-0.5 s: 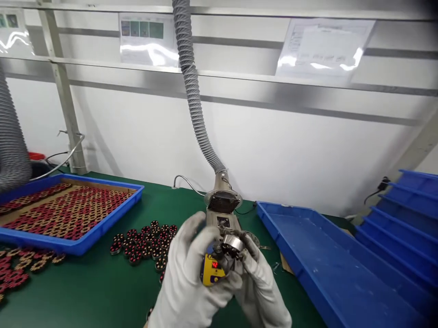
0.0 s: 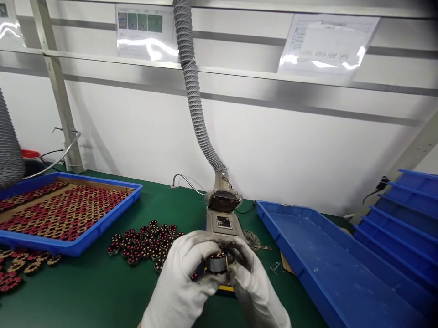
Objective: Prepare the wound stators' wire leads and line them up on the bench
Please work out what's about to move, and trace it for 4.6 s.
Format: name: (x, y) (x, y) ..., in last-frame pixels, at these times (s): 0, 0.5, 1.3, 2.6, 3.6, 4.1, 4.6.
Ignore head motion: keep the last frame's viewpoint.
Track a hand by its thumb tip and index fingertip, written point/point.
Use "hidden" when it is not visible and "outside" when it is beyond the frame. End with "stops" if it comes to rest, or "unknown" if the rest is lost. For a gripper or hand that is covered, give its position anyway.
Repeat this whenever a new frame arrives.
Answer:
wound stator with copper coils: (217, 262) (223, 272) (216, 257) (202, 261) (203, 268) (207, 268) (212, 261)
wound stator with copper coils: (194, 274) (199, 280) (191, 271) hidden hidden hidden (165, 271)
left hand: (222, 270)/(220, 251) (236, 293)/(226, 264) (215, 265)/(219, 248) (194, 261)/(202, 251) (184, 248)/(190, 251) (185, 253)/(189, 255) (188, 257)/(195, 264)
right hand: (230, 266)/(226, 243) (244, 259)/(235, 249) (218, 253)/(214, 233) (212, 257)/(208, 241) (216, 263)/(205, 250) (221, 269)/(213, 247) (216, 266)/(218, 241)

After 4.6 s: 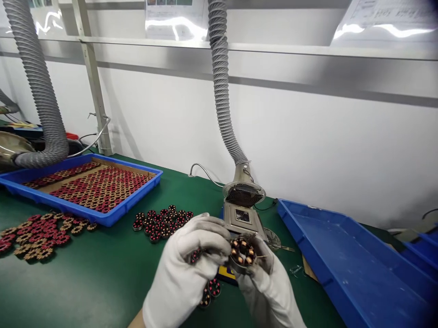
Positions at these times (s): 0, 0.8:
left hand: (218, 247)/(227, 255) (226, 245)/(227, 231)
right hand: (246, 261)/(246, 235) (234, 263)/(254, 263)

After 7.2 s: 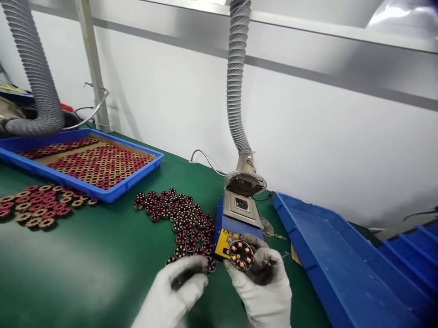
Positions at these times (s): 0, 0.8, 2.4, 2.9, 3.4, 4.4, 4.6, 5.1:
wound stator with copper coils: (241, 254) (225, 283) outside hidden hidden hidden hidden hidden
wound stator with red coils: hidden hidden hidden hidden (247, 236) (250, 235) (255, 247) (255, 245)
wound stator with red and copper coils: hidden hidden hidden hidden (149, 207) (227, 241) hidden hidden
left hand: (204, 274)/(203, 263) (225, 274)/(224, 256) outside outside (154, 224)/(155, 221) (243, 242)/(253, 227) (260, 258)/(260, 237) (242, 243)/(255, 234)
right hand: (229, 261)/(253, 262) (218, 286)/(232, 299) unknown

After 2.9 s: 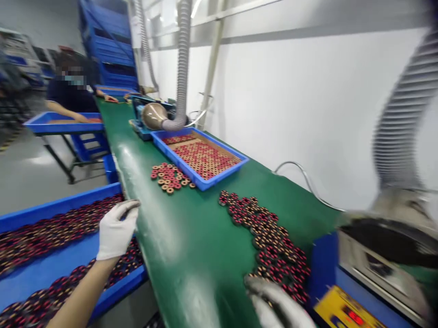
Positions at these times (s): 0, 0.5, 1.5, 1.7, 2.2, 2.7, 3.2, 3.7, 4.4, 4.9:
wound stator with red and copper coils: hidden (239, 209) outside hidden hidden hidden outside (425, 301) outside (419, 315)
left hand: (139, 205)/(142, 203) (241, 229)/(243, 227) outside unknown

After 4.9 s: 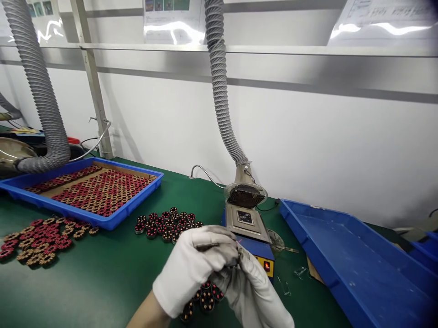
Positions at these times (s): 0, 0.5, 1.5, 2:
left hand: (225, 256)/(234, 246) (219, 252)/(228, 248) (217, 234)/(218, 230) (217, 238)/(216, 222)
right hand: (241, 252)/(233, 239) (251, 254)/(240, 243) (235, 261)/(251, 256) (230, 262)/(244, 258)

